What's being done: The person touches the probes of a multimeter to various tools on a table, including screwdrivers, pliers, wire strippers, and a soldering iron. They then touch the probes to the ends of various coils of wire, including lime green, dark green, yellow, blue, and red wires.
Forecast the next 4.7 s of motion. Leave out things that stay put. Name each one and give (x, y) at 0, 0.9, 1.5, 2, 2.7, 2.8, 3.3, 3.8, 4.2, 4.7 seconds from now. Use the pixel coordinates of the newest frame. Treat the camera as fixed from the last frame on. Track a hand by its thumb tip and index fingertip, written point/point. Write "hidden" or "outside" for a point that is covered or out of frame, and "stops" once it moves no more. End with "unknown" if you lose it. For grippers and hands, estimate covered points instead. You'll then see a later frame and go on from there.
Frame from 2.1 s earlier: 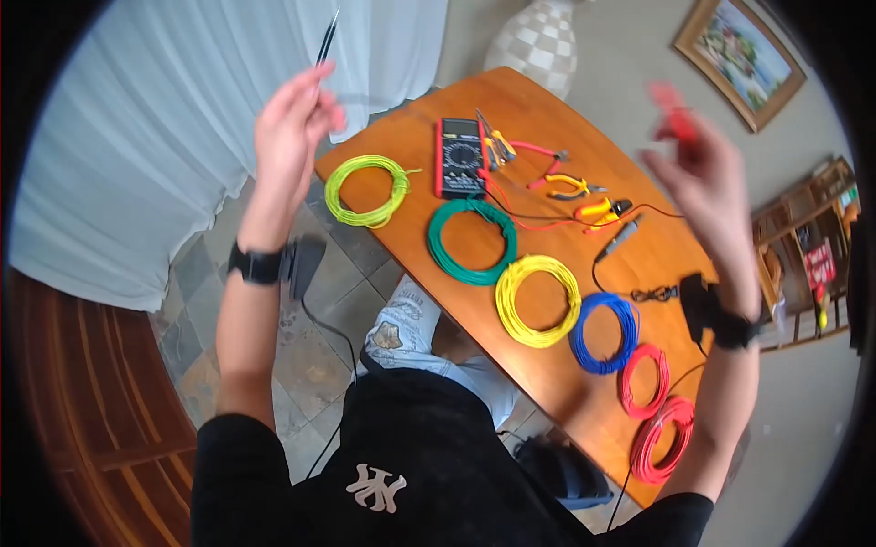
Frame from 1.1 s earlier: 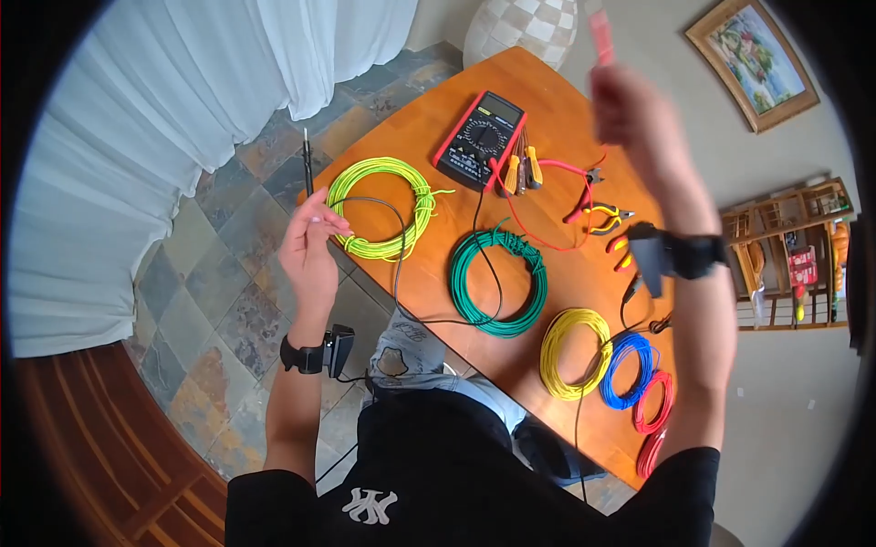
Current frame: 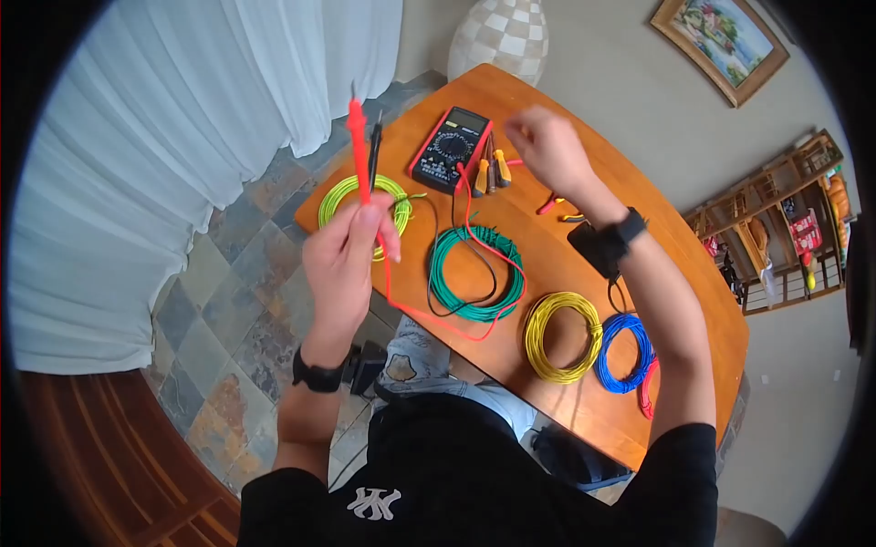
black multimeter probe: (374, 157) (365, 202) (381, 199) (487, 211) (501, 254) (483, 250) (464, 241) (232, 42) (145, 45) (186, 47)
red multimeter probe: (360, 150) (357, 204) (375, 200) (620, 218) (522, 311) (527, 308) (536, 314) (741, 163) (764, 86) (462, 88)
yellow-handled screwdriver: (482, 171) (462, 166) (477, 167) stops
left hand: (376, 206)/(398, 199) (361, 249)/(379, 245) (377, 251)/(394, 245) (483, 262)/(502, 249) (470, 283)/(494, 259) (473, 284)/(491, 252) (470, 286)/(493, 268) (197, 50)/(217, 34) (149, 47)/(156, 47) (184, 60)/(186, 57)
right hand: (514, 138)/(509, 135) (473, 185)/(462, 157) (508, 187)/(497, 175) (580, 249)/(569, 249) (507, 313)/(504, 291) (510, 312)/(507, 296) (517, 312)/(521, 292) (736, 190)/(716, 172) (747, 97)/(740, 83) (468, 101)/(455, 88)

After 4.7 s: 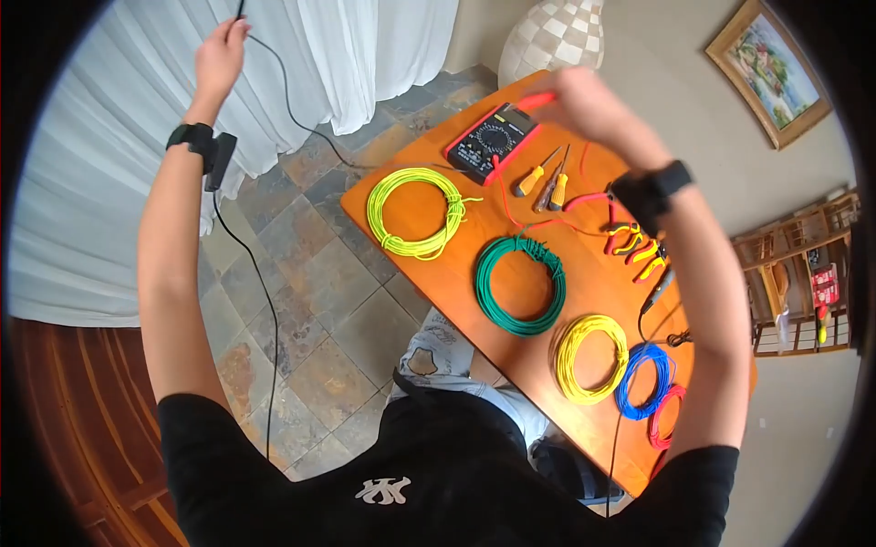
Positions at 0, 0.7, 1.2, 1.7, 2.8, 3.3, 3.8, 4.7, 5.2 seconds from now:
black multimeter probe: (241, 10) (251, 25) (277, 30) (276, 15) (426, 197) (409, 205) (430, 173) (434, 173) hidden
red multimeter probe: (537, 100) (496, 152) (496, 146) hidden (484, 234) (428, 228) (462, 227) stops
left hand: (237, 23)/(239, 20) (250, 30)/(253, 23) (274, 44)/(277, 38) (266, 34)/(269, 28) (401, 207)/(405, 199) (390, 220)/(392, 209) (406, 177)/(410, 167) (411, 175)/(413, 167) unknown
right hand: (541, 114)/(530, 98) (499, 159)/(493, 151) (506, 156)/(505, 148) unknown

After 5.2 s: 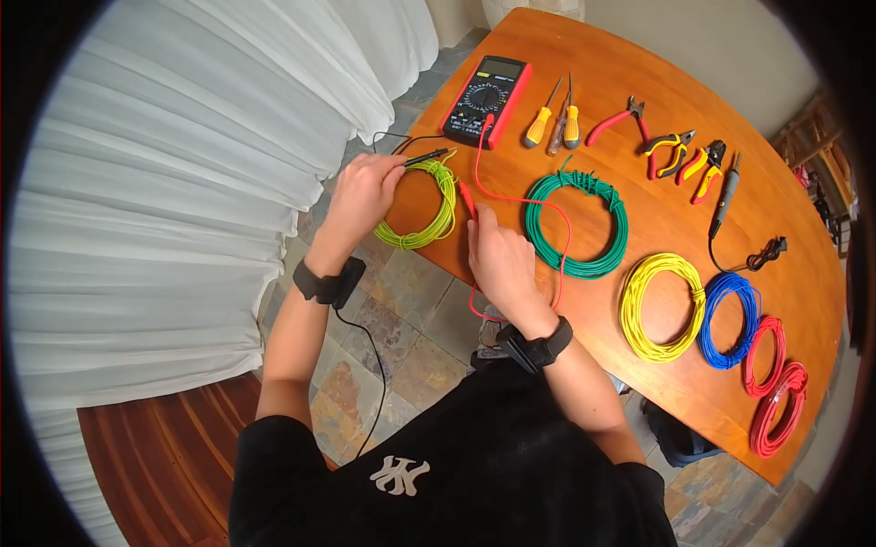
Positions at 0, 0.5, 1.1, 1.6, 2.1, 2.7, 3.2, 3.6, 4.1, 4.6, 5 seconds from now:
black multimeter probe: hidden hidden (423, 154) (424, 157) (424, 159) (426, 126) (547, 172) stops
red multimeter probe: (468, 201) (468, 201) (468, 200) (468, 199) (487, 204) (522, 212) (625, 205) (615, 199) stops

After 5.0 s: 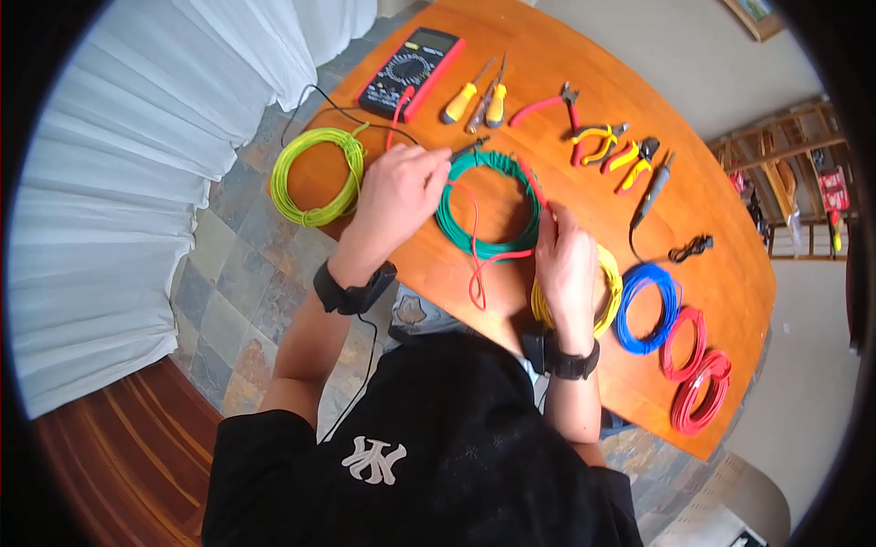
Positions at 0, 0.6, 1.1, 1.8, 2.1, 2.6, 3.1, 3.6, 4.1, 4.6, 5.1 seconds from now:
black multimeter probe: (465, 150) (549, 226) (599, 241) (596, 294) (603, 313) (604, 322) (591, 328) (548, 253) stops
red multimeter probe: (535, 187) (650, 279) (649, 292) (712, 256) (727, 235) (758, 268) (704, 317) (644, 350) (617, 313) stops
left hand: (445, 166)/(445, 152) (510, 237)/(520, 216) (567, 256)/(579, 234) (571, 358)/(577, 331) (584, 369)/(571, 352) (586, 355)/(560, 364) (551, 319)/(572, 316) (513, 254)/(516, 239) (518, 262)/(520, 250) stops
right hand: (549, 214)/(551, 212) (635, 318)/(635, 303) (640, 323)/(638, 308) (709, 274)/(708, 257) (724, 257)/(720, 236) (745, 286)/(756, 266) (691, 350)/(697, 327) (649, 387)/(650, 362) (617, 350)/(626, 334) stops

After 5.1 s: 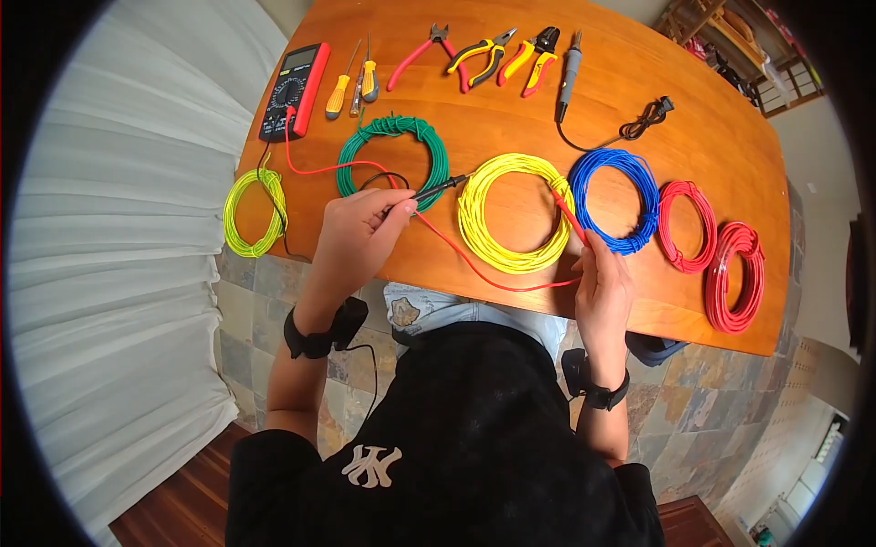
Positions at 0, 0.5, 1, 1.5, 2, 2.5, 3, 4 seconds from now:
black multimeter probe: (435, 190) (436, 190) (476, 164) (625, 209) (626, 225) (625, 226) (625, 224) (723, 188)
red multimeter probe: (569, 216) (572, 215) (635, 226) (653, 261) (654, 256) (654, 255) (658, 256) (675, 286)
left hand: (408, 206)/(410, 195) (407, 206)/(409, 195) (427, 186)/(429, 171) (609, 214)/(602, 206) (612, 231)/(607, 220) (611, 231)/(607, 221) (610, 229)/(606, 219) (716, 178)/(712, 166)
right hand: (587, 255)/(589, 235) (590, 257)/(593, 236) (631, 270)/(642, 244) (645, 294)/(655, 276) (645, 286)/(657, 269) (644, 286)/(656, 270) (647, 286)/(658, 271) (658, 296)/(649, 292)

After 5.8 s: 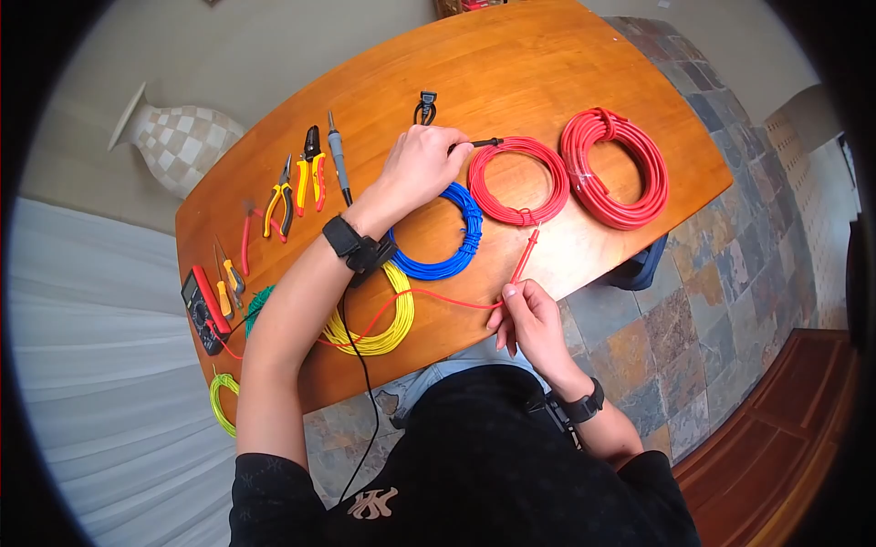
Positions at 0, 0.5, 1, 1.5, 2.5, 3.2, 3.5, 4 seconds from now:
black multimeter probe: (479, 144) (481, 141) (483, 142) (314, 91) hidden (331, 101) (219, 125) (125, 390)
red multimeter probe: (524, 258) (524, 258) (523, 250) (543, 200) (597, 91) (593, 155) (591, 174) (106, 307)
left hand: (466, 147)/(463, 141) (467, 145)/(462, 140) (466, 146)/(463, 141) (284, 109)/(290, 113) unknown
right hand: (509, 285)/(502, 303) (509, 285)/(502, 303) (506, 282)/(501, 300) (525, 222)/(507, 233) (582, 139)/(532, 130) (564, 186)/(562, 193) (573, 204)/(544, 204) (141, 335)/(155, 330)

